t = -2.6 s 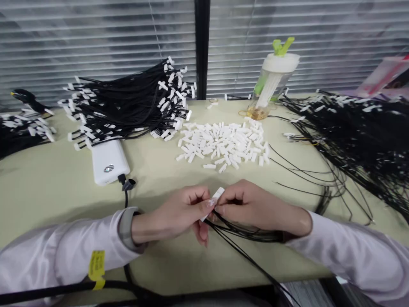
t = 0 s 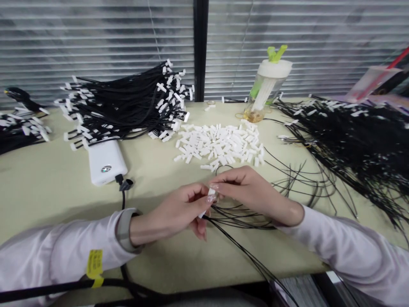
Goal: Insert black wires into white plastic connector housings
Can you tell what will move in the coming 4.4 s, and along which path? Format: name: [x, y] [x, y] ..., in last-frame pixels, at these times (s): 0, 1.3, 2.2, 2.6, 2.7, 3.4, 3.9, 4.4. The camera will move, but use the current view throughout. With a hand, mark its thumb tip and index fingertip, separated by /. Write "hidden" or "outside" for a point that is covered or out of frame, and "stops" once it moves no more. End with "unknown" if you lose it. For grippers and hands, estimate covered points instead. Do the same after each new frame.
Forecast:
white plastic connector housing: [212, 194] [205, 184] [208, 187] [208, 189] [209, 192] [202, 182] [201, 181] [206, 185]
black wire bundle with white plug: [238, 218] [235, 214] [235, 217] [236, 218] [237, 220] [238, 210] [237, 209] [235, 218]
left hand: [215, 196]/[211, 204] [210, 189]/[205, 198] [212, 194]/[207, 203] [213, 197]/[207, 208] [214, 200]/[208, 211] [207, 189]/[203, 200] [207, 186]/[204, 196] [211, 190]/[206, 203]
right hand: [213, 188]/[205, 192] [223, 178]/[225, 185] [222, 186]/[226, 193] [222, 182]/[231, 194] [221, 184]/[231, 196] [250, 158]/[245, 150] [238, 188]/[246, 196] [218, 202]/[224, 213]

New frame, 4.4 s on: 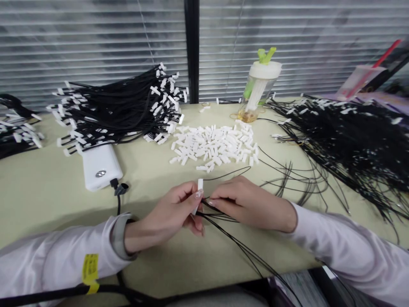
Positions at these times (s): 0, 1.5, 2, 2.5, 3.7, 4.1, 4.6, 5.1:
white plastic connector housing: [200, 186] [201, 186] [204, 191] [203, 192] [203, 198] [203, 196] [201, 192] [187, 179]
black wire bundle with white plug: [229, 217] [238, 211] [233, 218] [234, 219] [233, 225] [233, 223] [234, 218] [227, 200]
left hand: [205, 190]/[201, 204] [205, 192]/[202, 203] [209, 201]/[202, 210] [209, 200]/[202, 211] [209, 206]/[204, 218] [210, 205]/[203, 216] [209, 201]/[203, 211] [198, 183]/[195, 192]
right hand: [212, 202]/[219, 213] [266, 139]/[265, 138] [225, 183]/[229, 190] [223, 187]/[227, 195] [217, 192]/[218, 197] [219, 188]/[219, 190] [259, 217]/[281, 223] unknown

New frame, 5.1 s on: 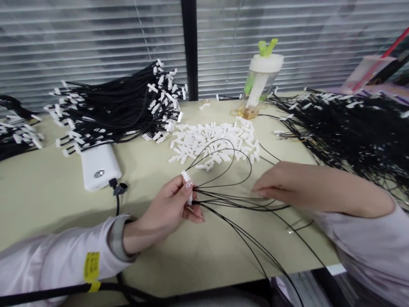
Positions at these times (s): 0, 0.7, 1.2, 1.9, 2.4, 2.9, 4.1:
white plastic connector housing: [187, 178] [194, 185] [197, 188] [197, 185] [197, 186] [198, 186] [199, 189]
black wire bundle with white plug: [227, 200] [226, 218] [228, 221] [223, 219] [228, 218] [232, 213] [231, 220]
left hand: [197, 183]/[195, 191] [201, 192]/[200, 200] [205, 196]/[200, 205] [204, 193]/[202, 203] [205, 194]/[201, 205] [204, 193]/[200, 205] [207, 196]/[203, 207]

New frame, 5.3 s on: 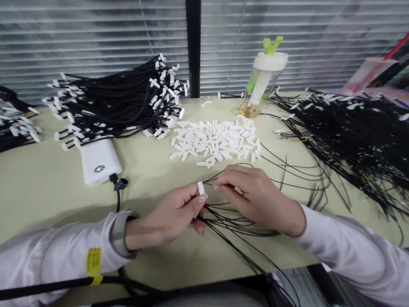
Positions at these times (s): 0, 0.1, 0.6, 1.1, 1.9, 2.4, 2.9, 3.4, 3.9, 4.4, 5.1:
white plastic connector housing: [201, 188] [198, 182] [193, 178] [197, 182] [198, 181] [200, 182] [201, 184] [203, 187] [203, 189] [190, 175] [195, 178]
black wire bundle with white plug: [233, 220] [231, 212] [226, 203] [226, 213] [234, 205] [233, 209] [234, 213] [235, 216] [233, 218] [225, 193] [228, 213]
left hand: [209, 196]/[206, 208] [205, 188]/[204, 199] [201, 184]/[201, 193] [204, 188]/[202, 198] [206, 187]/[203, 197] [206, 187]/[205, 198] [208, 192]/[205, 202] [209, 194]/[206, 205] [211, 196]/[205, 208] [199, 179]/[198, 189] [205, 185]/[201, 195]
right hand: [222, 186]/[219, 190] [228, 176]/[228, 172] [226, 196]/[234, 209] [218, 198]/[220, 206] [324, 106]/[344, 69] [226, 177]/[226, 181] [223, 181]/[223, 188] [221, 177]/[227, 188] [217, 179]/[218, 186] [241, 198]/[256, 208] [216, 199]/[225, 214]

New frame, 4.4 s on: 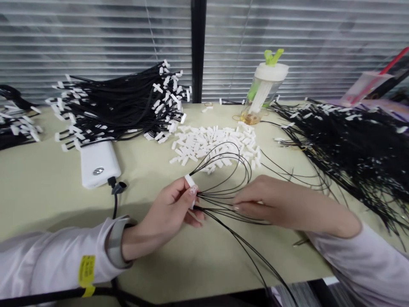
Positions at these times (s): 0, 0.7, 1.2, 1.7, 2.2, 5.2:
black wire bundle with white plug: [225, 201] [227, 222] [229, 209] [230, 208] [230, 216] [223, 200]
left hand: [199, 187]/[198, 196] [205, 193]/[200, 203] [201, 190]/[198, 201] [202, 189]/[200, 200] [200, 190]/[202, 203] [201, 184]/[197, 192]
right hand: [241, 207]/[255, 218] [216, 208]/[225, 224] [248, 174]/[243, 178] [279, 141]/[277, 124] [228, 185]/[222, 189] [253, 224]/[264, 232]

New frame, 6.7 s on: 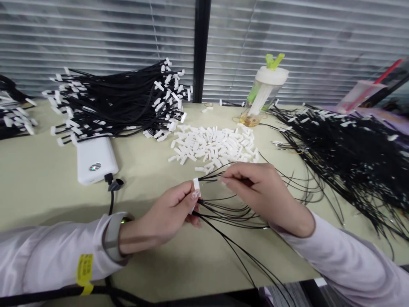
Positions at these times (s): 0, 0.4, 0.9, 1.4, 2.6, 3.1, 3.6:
white plastic connector housing: [196, 185] [198, 187] [196, 187] [198, 192] [196, 182] [183, 171] [192, 180]
black wire bundle with white plug: [229, 212] [230, 215] [228, 215] [227, 225] [221, 206] [214, 188] [219, 193]
left hand: [201, 192]/[200, 204] [201, 194]/[199, 207] [202, 195]/[201, 208] [203, 199]/[199, 214] [196, 190]/[194, 200] [191, 177]/[189, 190] [196, 188]/[194, 200]
right hand: [224, 181]/[223, 184] [223, 180]/[223, 186] [221, 185]/[218, 187] [227, 197]/[221, 193] [230, 179]/[227, 175] [219, 195]/[226, 206] [207, 204]/[208, 214]

